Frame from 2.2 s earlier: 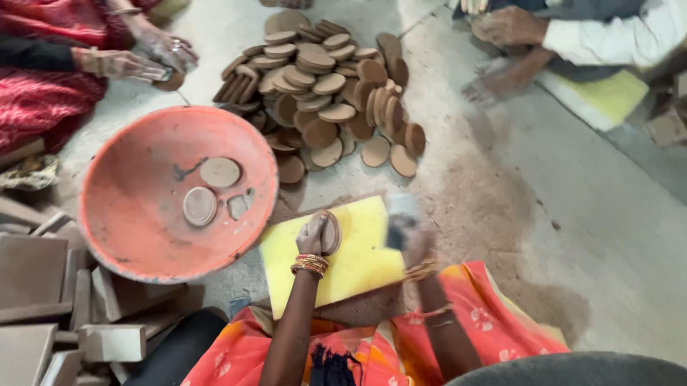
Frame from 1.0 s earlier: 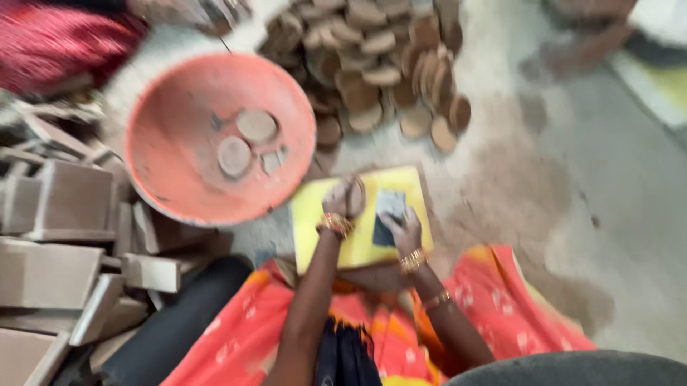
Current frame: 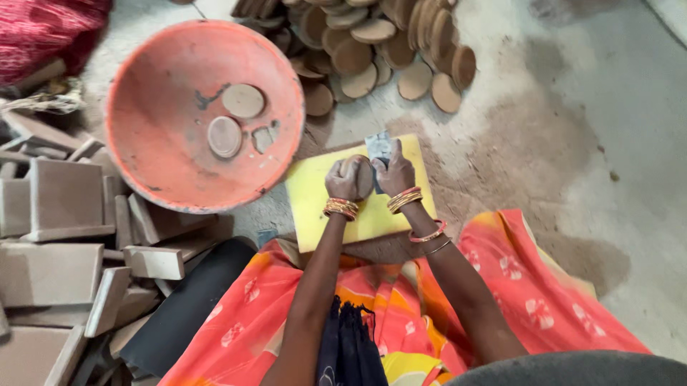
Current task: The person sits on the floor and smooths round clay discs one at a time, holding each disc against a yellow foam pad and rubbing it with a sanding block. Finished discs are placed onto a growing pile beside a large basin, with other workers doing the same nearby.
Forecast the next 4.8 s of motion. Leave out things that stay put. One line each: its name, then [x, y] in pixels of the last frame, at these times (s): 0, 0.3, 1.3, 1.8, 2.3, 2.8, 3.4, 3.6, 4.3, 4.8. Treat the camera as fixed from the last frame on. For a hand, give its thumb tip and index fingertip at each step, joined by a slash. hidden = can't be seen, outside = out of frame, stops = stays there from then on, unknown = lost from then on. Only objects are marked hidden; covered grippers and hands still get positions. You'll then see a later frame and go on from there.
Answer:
round brown clay disc: [359, 177] [352, 175] [346, 173] [343, 171] [345, 169] [349, 168] [356, 169] [352, 171] [349, 167] [355, 177]
gray-black sanding block: [380, 159] [378, 185] [382, 156] [353, 180] [354, 167] [358, 161] [365, 154] [397, 174] [378, 183] [377, 160]
left hand: [361, 161]/[355, 159] [354, 154]/[350, 159] [342, 150]/[342, 158] [335, 148]/[341, 156] [344, 141]/[346, 139] [342, 137]/[347, 144] [355, 140]/[355, 152] [351, 143]/[347, 147] [345, 140]/[344, 143] [354, 154]/[352, 152]
right hand: [374, 164]/[396, 142] [372, 183]/[392, 168] [374, 153]/[386, 142] [371, 194]/[358, 172] [374, 177]/[360, 156] [374, 174]/[362, 152] [383, 167]/[370, 147] [387, 178]/[390, 162] [369, 181]/[388, 169] [371, 162]/[383, 144]

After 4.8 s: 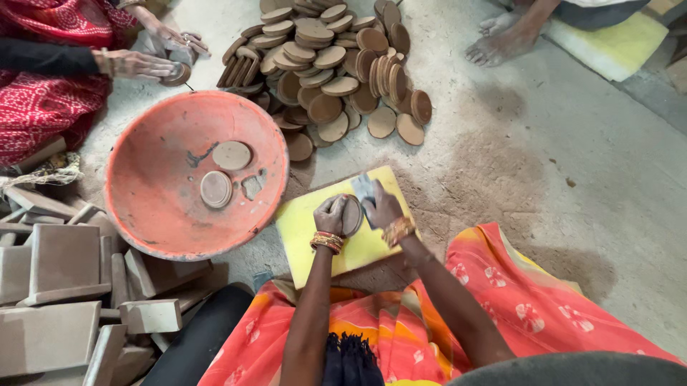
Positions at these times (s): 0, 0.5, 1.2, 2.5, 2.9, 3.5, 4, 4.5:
gray-black sanding block: [366, 197] [376, 187] [368, 215] [360, 202] [368, 212] [372, 199] [404, 142] [378, 180]
left hand: [344, 194]/[343, 193] [351, 201]/[348, 203] [341, 212]/[337, 221] [338, 211]/[335, 219] [339, 211]/[336, 221] [343, 199]/[338, 206] [338, 147]/[337, 132] [331, 161]/[344, 153]
right hand: [361, 199]/[370, 182] [367, 190]/[376, 172] [365, 216]/[373, 196] [358, 205]/[363, 185] [365, 214]/[379, 196] [364, 199]/[369, 177] [399, 143]/[396, 128] [370, 171]/[373, 160]

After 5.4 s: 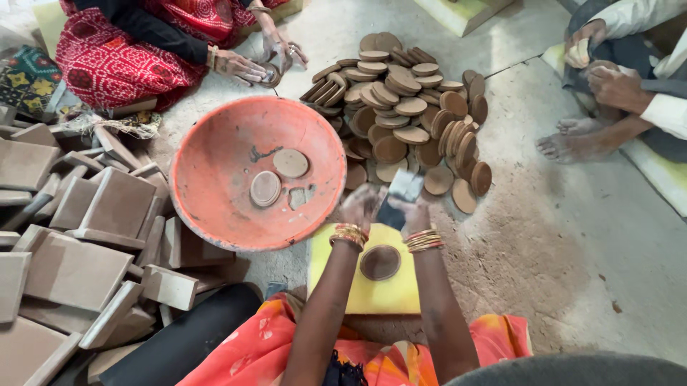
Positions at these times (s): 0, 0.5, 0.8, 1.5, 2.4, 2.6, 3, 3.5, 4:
gray-black sanding block: [399, 198] [406, 218] [459, 223] [437, 269] [392, 246] [398, 250] [409, 252] [403, 231] [443, 250]
left hand: [369, 187]/[376, 180] [381, 208]/[379, 199] [364, 200]/[365, 192] [371, 236]/[381, 233] [354, 210]/[357, 211] [374, 199]/[375, 200] [277, 345]/[283, 344] [229, 381]/[225, 365] [237, 355]/[249, 348]
right hand: [394, 202]/[397, 187] [399, 216]/[400, 204] [447, 213]/[450, 205] [428, 239]/[416, 228] [391, 242]/[384, 235] [396, 248]/[393, 238] [404, 252]/[406, 240] [400, 233]/[401, 220] [437, 250]/[438, 237]

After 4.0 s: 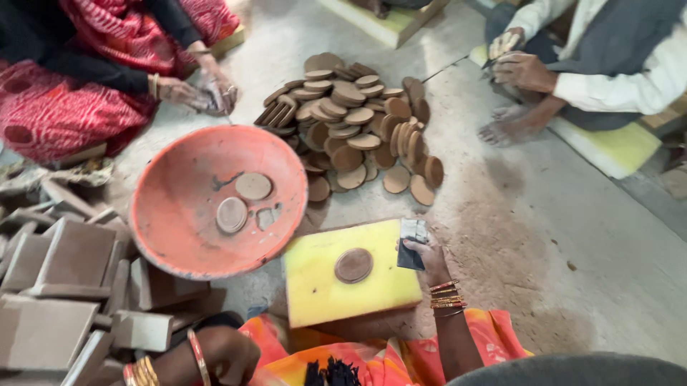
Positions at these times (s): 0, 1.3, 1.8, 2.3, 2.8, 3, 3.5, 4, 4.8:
gray-black sanding block: [412, 243] [400, 250] [513, 248] [392, 210] [395, 255] [394, 260] [394, 261] [377, 278] [383, 270]
left hand: outside/[236, 377] [368, 255]/[367, 244] [428, 201]/[428, 201] [372, 215]/[361, 213] [382, 273]/[357, 237] [381, 271]/[359, 237] [379, 271]/[358, 238] [352, 254]/[347, 244] [351, 255]/[347, 253]
right hand: [407, 244]/[406, 232] [396, 249]/[401, 234] [492, 252]/[509, 228] [383, 211]/[399, 194] [387, 255]/[399, 237] [386, 259]/[399, 244] [386, 259]/[400, 240] [372, 280]/[386, 264] [374, 272]/[392, 256]

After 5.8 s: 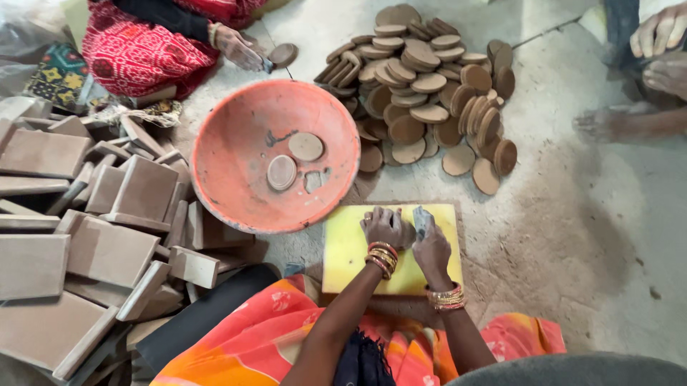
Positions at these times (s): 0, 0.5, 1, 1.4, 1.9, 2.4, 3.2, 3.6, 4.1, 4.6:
round brown clay disc: [398, 234] [398, 250] [389, 232] [383, 238] [393, 230] [399, 221] [395, 229] stops
gray-black sanding block: [422, 224] [438, 253] [432, 235] [400, 228] [407, 218] [416, 211] [443, 173] [418, 227] [403, 225] [532, 146]
left hand: [400, 209]/[392, 213] [405, 245]/[391, 227] [398, 242]/[383, 228] [398, 240]/[394, 229] [399, 239]/[397, 226] [403, 229]/[405, 207] [402, 241]/[400, 220] [402, 241]/[400, 220] [400, 239]/[399, 223] [400, 239]/[402, 217]
right hand: [418, 233]/[423, 214] [436, 262]/[444, 245] [429, 246]/[432, 221] [403, 238]/[393, 215] [409, 236]/[400, 216] [424, 228]/[417, 204] [434, 180]/[444, 171] [417, 235]/[418, 210] [414, 238]/[408, 211] [520, 147]/[537, 135]

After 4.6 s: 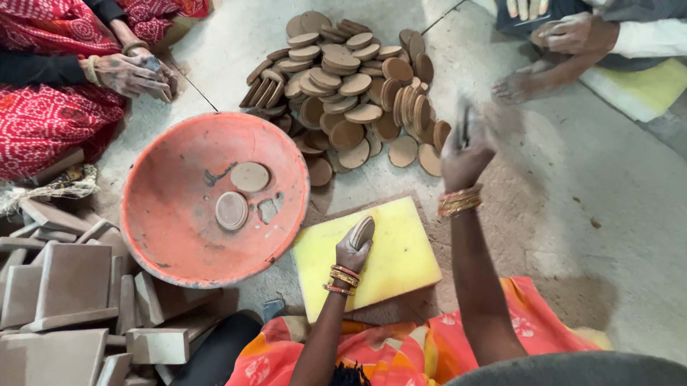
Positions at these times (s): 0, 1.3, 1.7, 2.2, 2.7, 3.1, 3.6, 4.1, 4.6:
round brown clay disc: [362, 233] [361, 246] [360, 254] [359, 256] [364, 255] [360, 255] [363, 248] [363, 247] [364, 253]
gray-black sanding block: [464, 124] [400, 243] [391, 264] [379, 249] [366, 233] [388, 275] [355, 218] [373, 229] [371, 226]
left hand: [370, 241]/[366, 219] [366, 229]/[355, 220] [340, 228]/[340, 229] [335, 232]/[337, 233] [340, 234]/[341, 232] [338, 232]/[343, 229] [338, 228]/[334, 221] [339, 226]/[327, 217] [352, 239]/[336, 234]
right hand: [454, 128]/[465, 114] [392, 245]/[398, 234] [385, 267]/[397, 253] [377, 255]/[385, 239] [372, 245]/[371, 220] [381, 272]/[395, 253] [361, 225]/[358, 198] [372, 236]/[375, 211] [374, 237]/[377, 211]

